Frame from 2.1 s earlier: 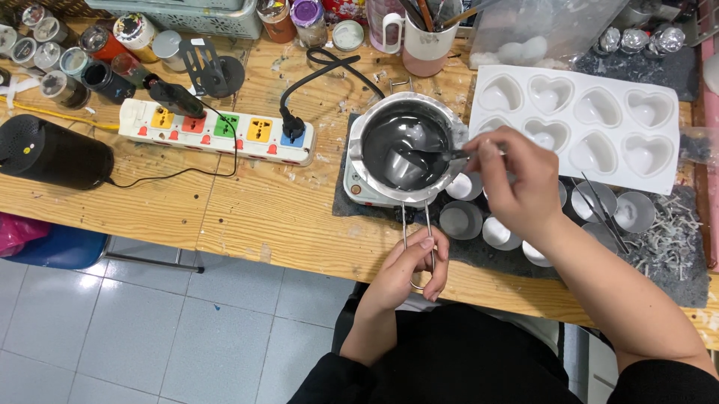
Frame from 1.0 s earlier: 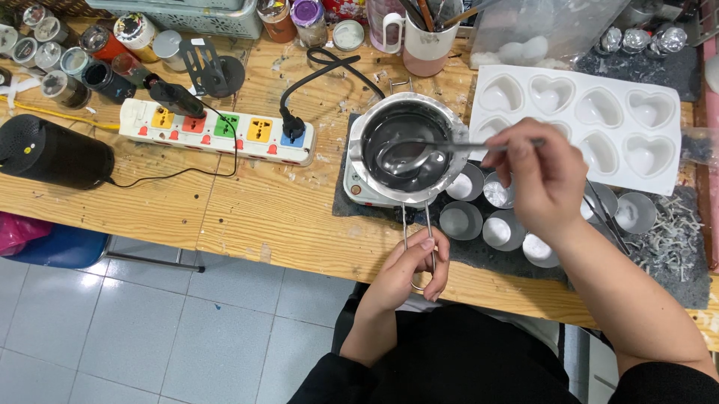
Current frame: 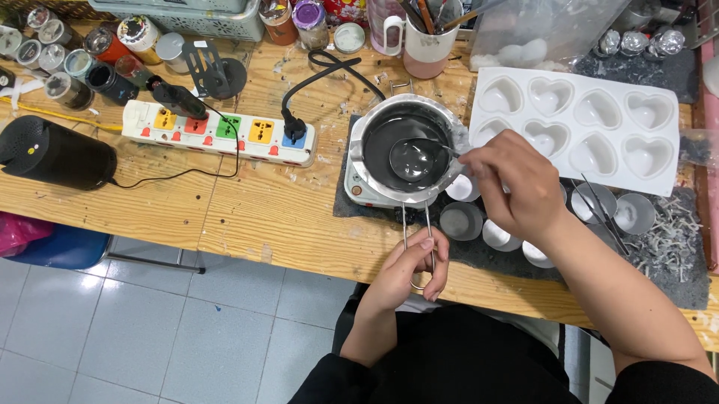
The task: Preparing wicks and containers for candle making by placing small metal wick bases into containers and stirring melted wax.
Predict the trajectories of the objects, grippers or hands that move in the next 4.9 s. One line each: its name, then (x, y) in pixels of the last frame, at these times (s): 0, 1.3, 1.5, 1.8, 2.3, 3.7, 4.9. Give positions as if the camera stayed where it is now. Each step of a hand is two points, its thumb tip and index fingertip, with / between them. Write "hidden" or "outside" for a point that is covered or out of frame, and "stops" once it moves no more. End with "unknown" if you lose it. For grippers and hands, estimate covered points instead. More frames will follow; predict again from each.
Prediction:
metal spoon: (452, 153) (455, 132) (455, 124) (458, 119) (458, 119) (449, 146) (470, 122)
small metal cup: (412, 160) (406, 163) (406, 163) (406, 163) (406, 163) (411, 158) (397, 163)
right hand: (475, 160)/(467, 157) (485, 125)/(476, 124) (497, 108)/(482, 112) (526, 102)/(507, 107) (504, 119)/(491, 119) (480, 150)/(472, 151) (537, 101)/(519, 108)

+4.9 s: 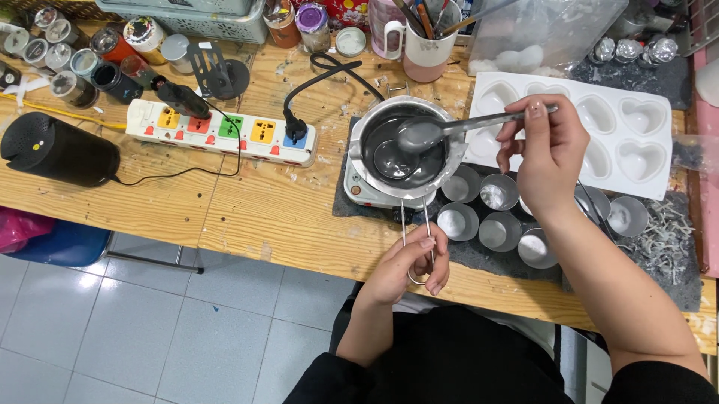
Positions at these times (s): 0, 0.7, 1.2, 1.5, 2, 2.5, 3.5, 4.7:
metal spoon: (470, 123) (450, 136) (455, 147) (459, 148) (464, 151) (468, 155) (467, 140) (445, 150)
small metal cup: (395, 159) (395, 159) (402, 165) (387, 166) (395, 140) (389, 144) (401, 168) (409, 165)
left hand: (429, 239)/(439, 252) (425, 227)/(433, 236) stops
right hand: (535, 103)/(517, 110) (484, 143)/(476, 144) (482, 135)/(473, 140) (494, 124)/(479, 135) (517, 129)/(499, 136) (522, 152)/(509, 153) (507, 112)/(491, 124) (465, 180)/(454, 170)

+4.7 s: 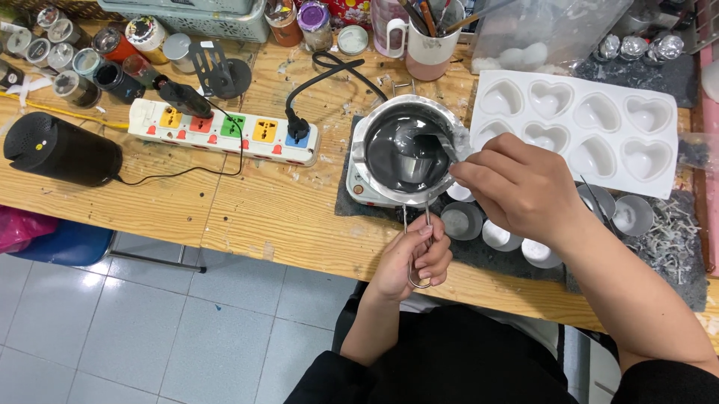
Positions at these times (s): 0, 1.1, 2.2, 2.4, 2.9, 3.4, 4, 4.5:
metal spoon: (448, 149) (454, 131) (464, 143) (471, 141) stops
metal tweezers: (600, 210) (600, 210) (600, 210) (600, 210) (606, 216) (670, 228) (479, 175) (432, 163)
small metal cup: (411, 164) (401, 144) (402, 158) (402, 158) (402, 158) (402, 158) (402, 158) (393, 158)
left hand: (426, 225)/(435, 237) (427, 225)/(435, 237) (416, 217)/(426, 228) (409, 213)/(417, 225) (409, 215)/(417, 227) (417, 218)/(427, 230) stops
right hand: (468, 179)/(456, 169) (480, 148)/(469, 142) (475, 174)/(486, 126) (502, 207)/(524, 178) (591, 231)/(612, 218) (656, 229)/(660, 223) (466, 187)/(466, 161) (425, 186)/(430, 167)

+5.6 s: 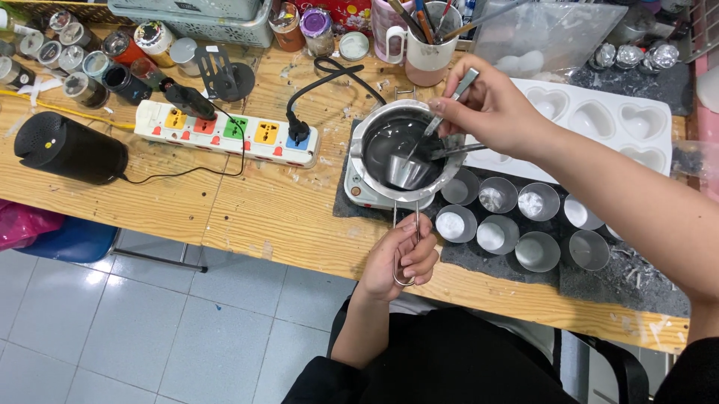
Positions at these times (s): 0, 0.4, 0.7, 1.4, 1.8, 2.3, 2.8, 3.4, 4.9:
metal tweezers: (443, 114) (452, 105) (455, 107) (479, 127) (478, 138) (484, 128) (488, 120) (451, 210) (534, 148)
small metal cup: (406, 172) (403, 147) (403, 135) (429, 139) (434, 142) (429, 139) (427, 151) (435, 166) (462, 151)
right hand: (437, 109)/(448, 95) (457, 90)/(464, 96) (465, 93)/(470, 103) (493, 117)/(500, 127) (498, 135)/(491, 139) (503, 118)/(503, 132) (482, 108)/(505, 100) (468, 238)/(469, 227) (557, 137)/(560, 146)

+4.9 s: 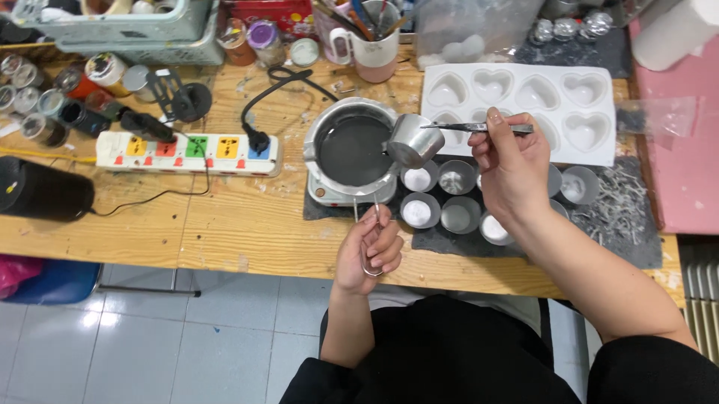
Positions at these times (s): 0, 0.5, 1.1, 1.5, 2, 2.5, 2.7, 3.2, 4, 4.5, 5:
metal tweezers: (477, 128) (622, 167) (620, 252) (592, 248) (600, 264) (582, 234) (597, 226) (434, 192) (335, 168) (535, 162) (632, 228)
small metal cup: (415, 140) (538, 163) (596, 218) (574, 217) stops
small metal cup: (558, 212) (558, 212) (558, 212) (558, 212) (558, 212) (537, 216) (530, 213) (392, 171) (330, 150) (345, 155) (345, 155)
left hand: (371, 216)/(381, 225) (365, 210)/(374, 219) (362, 210)/(370, 217) (362, 210)/(370, 216) (362, 212)/(370, 219) (358, 214)/(368, 220) (359, 216)/(367, 223) (364, 221)/(373, 231) (361, 220)/(371, 228) (359, 219)/(370, 227) (320, 233)/(368, 214)
right hand: (498, 115)/(503, 123) (640, 158)/(651, 171) (609, 247)/(638, 253) (582, 246)/(612, 253) (575, 265)/(609, 260) (577, 236)/(601, 234) (599, 220)/(630, 219) (439, 196)/(444, 193) (335, 179)/(348, 162) (518, 179)/(531, 161) (630, 218)/(622, 217)

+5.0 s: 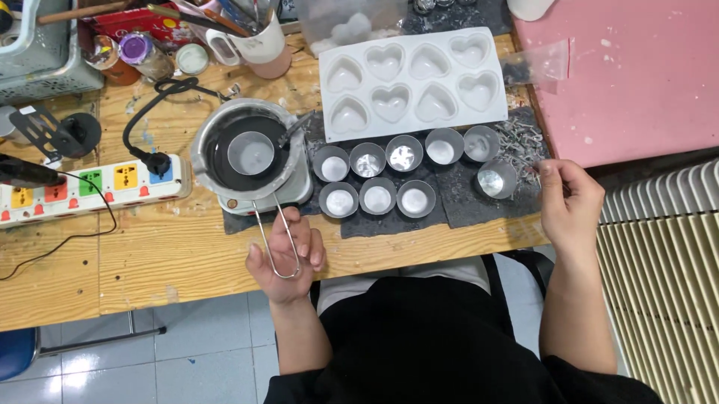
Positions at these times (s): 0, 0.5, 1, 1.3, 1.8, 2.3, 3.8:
metal tweezers: (546, 176) hidden hidden hidden (551, 169) (516, 149) (507, 166)
small metal cup: (495, 180) (493, 181) (470, 189) (456, 188) (463, 192) stops
left hand: (247, 247)/(297, 217) (255, 258)/(298, 224) (358, 268)/(353, 229) (405, 238)/(400, 205) (432, 215)/(426, 178) (460, 185)/(453, 153) (471, 187)/(460, 149)
right hand: (542, 168)/(536, 168) (482, 199)/(523, 189) (461, 206)/(497, 185) (449, 213)/(484, 191) (514, 183)/(513, 193) (481, 171)/(519, 153) (497, 169)/(523, 172)

